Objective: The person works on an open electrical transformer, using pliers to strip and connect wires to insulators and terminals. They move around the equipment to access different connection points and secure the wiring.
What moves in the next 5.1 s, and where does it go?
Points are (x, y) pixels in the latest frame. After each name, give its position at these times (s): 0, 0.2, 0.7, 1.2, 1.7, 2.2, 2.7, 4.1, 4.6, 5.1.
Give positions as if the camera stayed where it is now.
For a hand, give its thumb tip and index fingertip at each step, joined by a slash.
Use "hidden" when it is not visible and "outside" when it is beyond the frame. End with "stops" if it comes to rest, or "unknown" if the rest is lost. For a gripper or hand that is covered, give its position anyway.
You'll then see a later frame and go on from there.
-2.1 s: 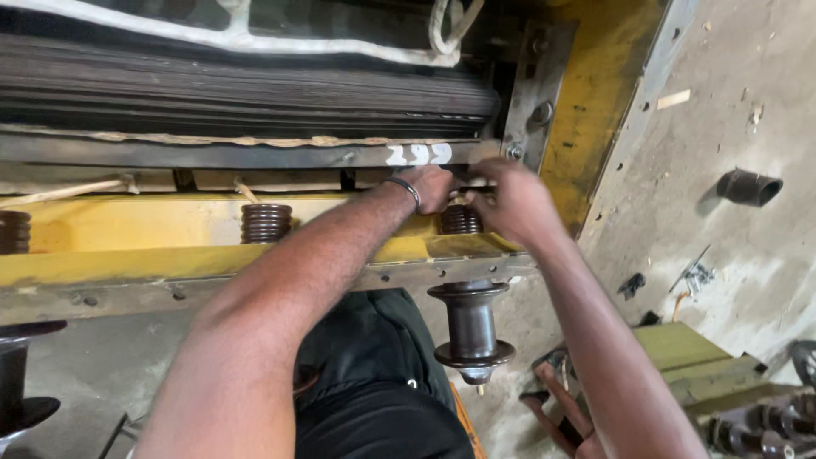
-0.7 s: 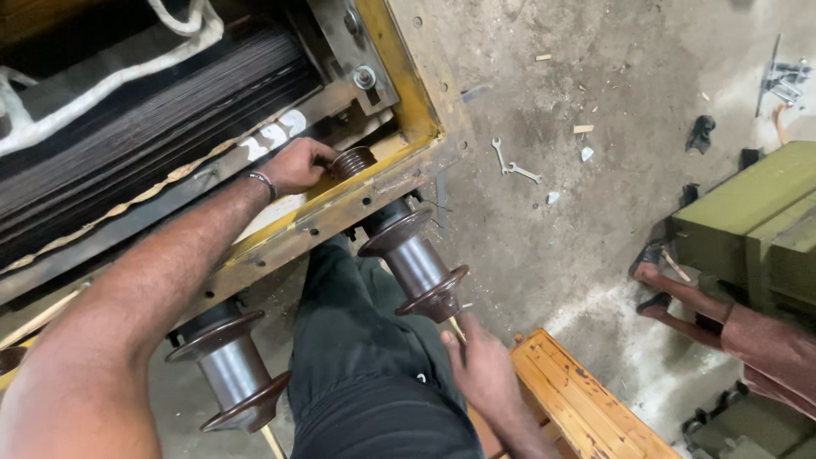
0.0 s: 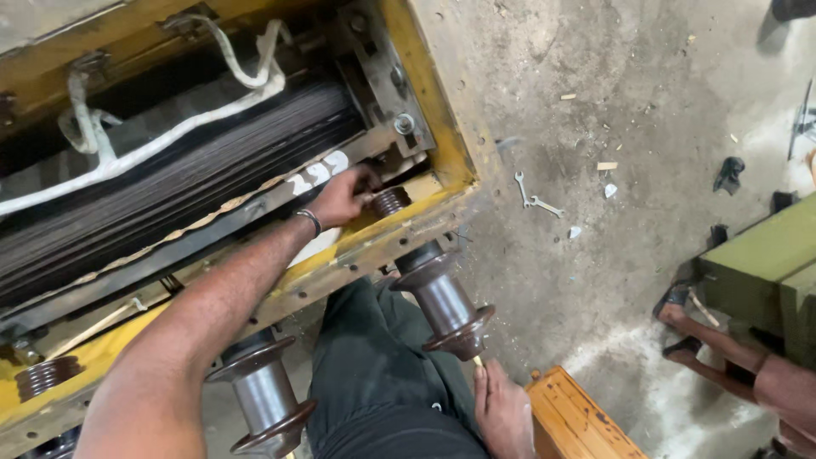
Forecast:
orange-handled needle-nose pliers: hidden hidden hidden hidden hidden (537, 405) (543, 458) outside outside outside
paper-wrapped lead wire: (371, 194) (383, 195) (390, 194) (405, 202) (388, 199) (393, 190) (461, 338) hidden hidden hidden
left hand: (370, 200)/(383, 185) (358, 209)/(378, 192) (364, 214)/(375, 193) (367, 214)/(392, 198) (331, 211)/(344, 189) (376, 215)/(388, 196) (381, 194)/(374, 167) (432, 405)/(443, 404) unknown
right hand: (481, 371)/(485, 369) (483, 373)/(488, 371) (485, 371)/(485, 367) (499, 364)/(493, 383) (545, 365)/(532, 363) (538, 373)/(527, 370) (546, 416)/(533, 414) outside outside outside

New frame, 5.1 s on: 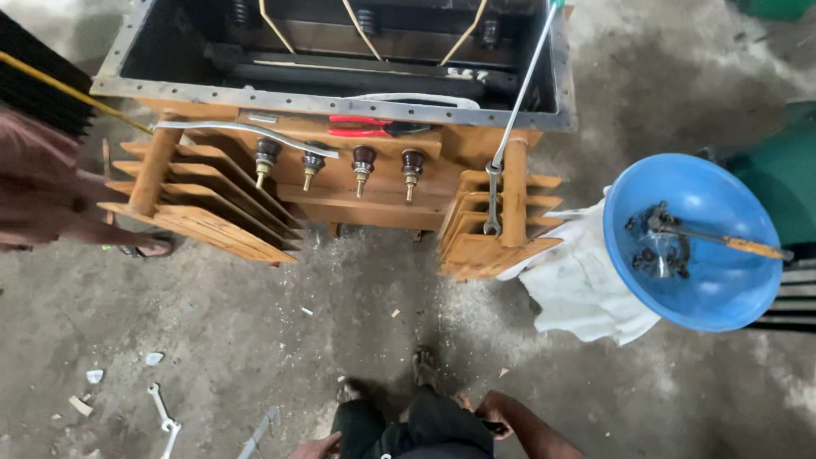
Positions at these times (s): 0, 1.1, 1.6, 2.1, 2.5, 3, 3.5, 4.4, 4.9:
orange-handled needle-nose pliers: (485, 421) outside (425, 389) (290, 308) (109, 296) (25, 226) (1, 82) outside outside
left hand: (340, 432)/(340, 416) (295, 367)/(306, 354) (394, 375)/(398, 360) (260, 327)/(276, 336) (97, 350)/(110, 343) (2, 348)/(20, 343) outside (42, 23)/(56, 30) outside
right hand: (492, 436)/(491, 427) outside (463, 394)/(470, 399) (295, 323)/(297, 318) (110, 286)/(112, 304) (36, 212)/(24, 233) (3, 73)/outside outside outside

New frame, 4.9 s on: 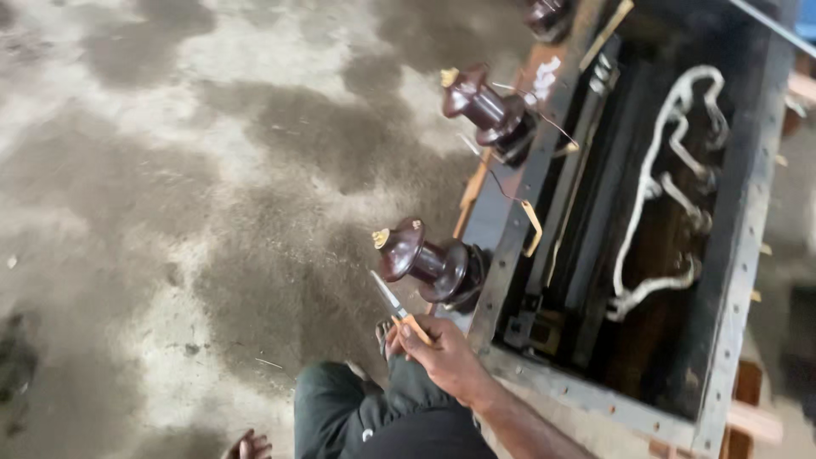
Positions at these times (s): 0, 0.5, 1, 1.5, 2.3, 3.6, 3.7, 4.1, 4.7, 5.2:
orange-handled needle-nose pliers: (403, 316) (343, 276) (355, 244) (376, 284) (281, 231) (359, 266) (360, 265) (374, 255) (358, 255) (362, 250)
copper wire with tan sleeve: (525, 207) (525, 207) (525, 207) (493, 228) (468, 267) (484, 244) (485, 249) (487, 245) stops
left hand: (258, 408)/(262, 403) (224, 253)/(230, 248) (375, 138)/(405, 119) (474, 205)/(480, 209) (401, 280)/(402, 285) (405, 297)/(398, 315) (400, 294)/(392, 310) (407, 289)/(399, 299) (415, 297)/(408, 304) (411, 289)/(399, 298)
right hand: (401, 325)/(392, 341) (334, 284)/(337, 288) (342, 250)/(352, 255) (365, 275)/(369, 279) (291, 215)/(295, 219) (370, 257)/(362, 250) (369, 253)/(363, 239) (354, 253)/(361, 226) (362, 242)/(368, 236) (364, 240)/(361, 213)

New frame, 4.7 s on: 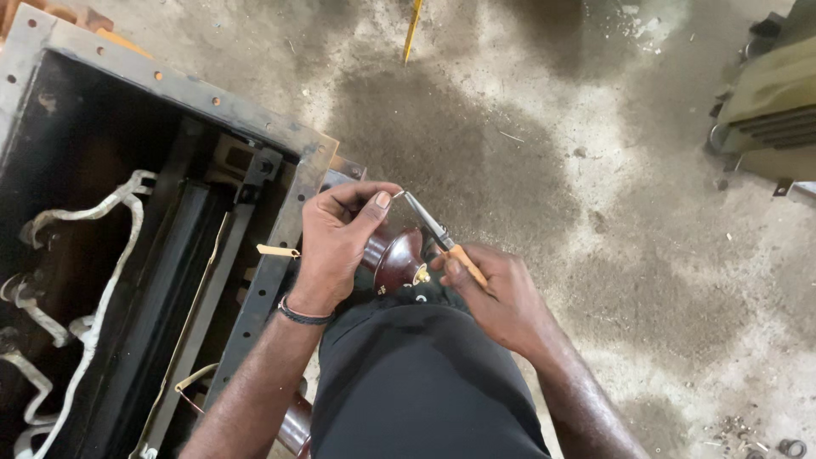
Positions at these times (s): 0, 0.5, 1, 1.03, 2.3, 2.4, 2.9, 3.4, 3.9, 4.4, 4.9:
orange-handled needle-nose pliers: (450, 246) (445, 251) (446, 255) (448, 255) (445, 258) (446, 260) (437, 266) (435, 263) (432, 262) (428, 272) (439, 264)
copper wire with tan sleeve: (291, 254) (289, 255) (289, 257) (290, 257) (295, 264) (297, 265) (298, 265) (282, 259) (284, 262) (288, 264) (274, 258)
left hand: (387, 199)/(395, 190) (392, 207)/(405, 197) (394, 207)/(403, 201) (395, 207)/(404, 200) (398, 218)/(407, 211) (399, 219)/(409, 212) (399, 219)/(403, 214) (381, 209)/(391, 198) (385, 219)/(396, 210) (386, 224)/(394, 220) (375, 212)/(386, 205)
right hand: (447, 262)/(438, 266) (444, 263)/(445, 292) (445, 265)/(435, 290) (447, 265)/(440, 285) (442, 266)/(455, 283) (446, 268)/(457, 291) (448, 262)/(441, 300) (441, 269)/(431, 300) (428, 270)/(438, 285) (426, 283)/(434, 305) (441, 276)/(446, 286)

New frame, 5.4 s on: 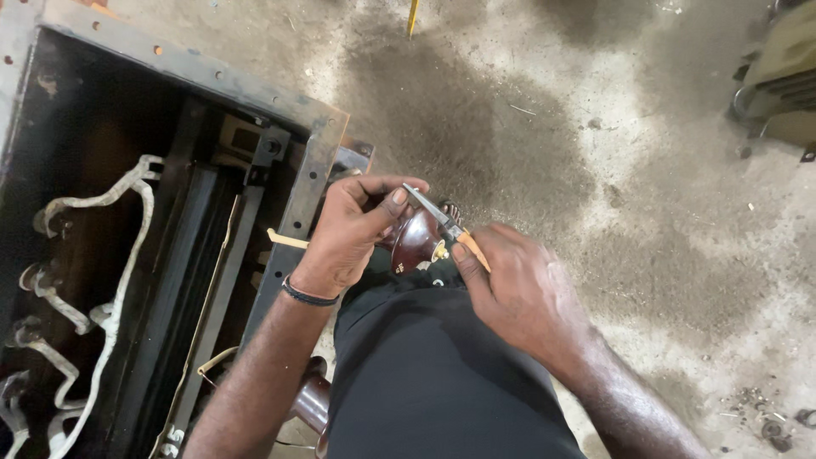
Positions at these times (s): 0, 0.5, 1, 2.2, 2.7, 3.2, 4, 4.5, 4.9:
orange-handled needle-nose pliers: (458, 233) (461, 245) (561, 265) (474, 342) outside outside outside outside outside
copper wire with tan sleeve: (205, 372) (205, 372) (205, 372) (251, 423) (224, 443) (233, 433) (231, 441) (231, 444) (225, 447)
left hand: (406, 193)/(420, 187) (403, 198)/(417, 195) (338, 221)/(359, 234) (306, 450)/(308, 435) outside/(312, 458) outside/(322, 448) outside/(318, 454) outside/(320, 458) outside
right hand: (458, 246)/(471, 254) (463, 257)/(471, 264) (553, 272)/(545, 275) (474, 356)/(470, 351) outside outside outside outside outside

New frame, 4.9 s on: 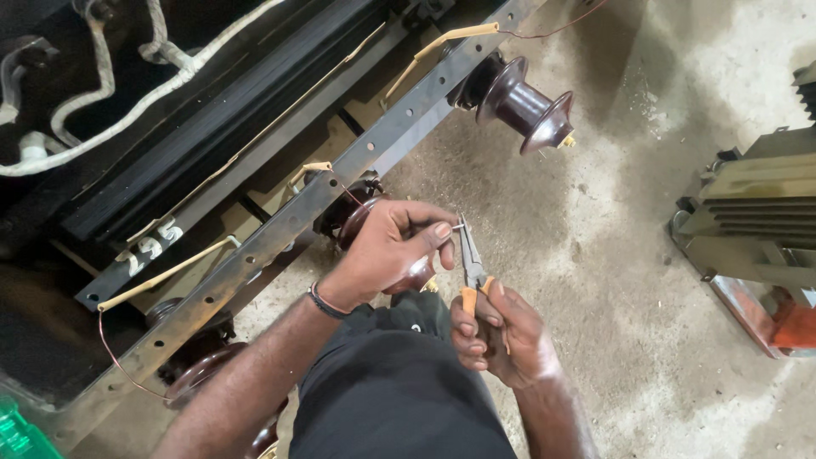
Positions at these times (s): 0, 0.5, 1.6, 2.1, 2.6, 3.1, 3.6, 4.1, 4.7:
copper wire with tan sleeve: (349, 193) (353, 193) (350, 194) (351, 191) (348, 188) (348, 188) (345, 175) (345, 178) (347, 183)
left hand: (449, 229)/(463, 228) (451, 223)/(469, 215) (450, 220)/(457, 219) (449, 223)/(455, 221) (448, 220)/(452, 219) (445, 218)/(447, 214) (432, 198)/(447, 188) (436, 214)/(452, 209) (439, 219)/(452, 223)
right hand: (501, 281)/(495, 322) (483, 290)/(466, 298) (485, 280)/(469, 296) (496, 279)/(489, 318) (480, 276)/(480, 293) (475, 271)/(458, 299) (487, 284)/(462, 318) (469, 274)/(459, 308) (465, 283)/(460, 313)

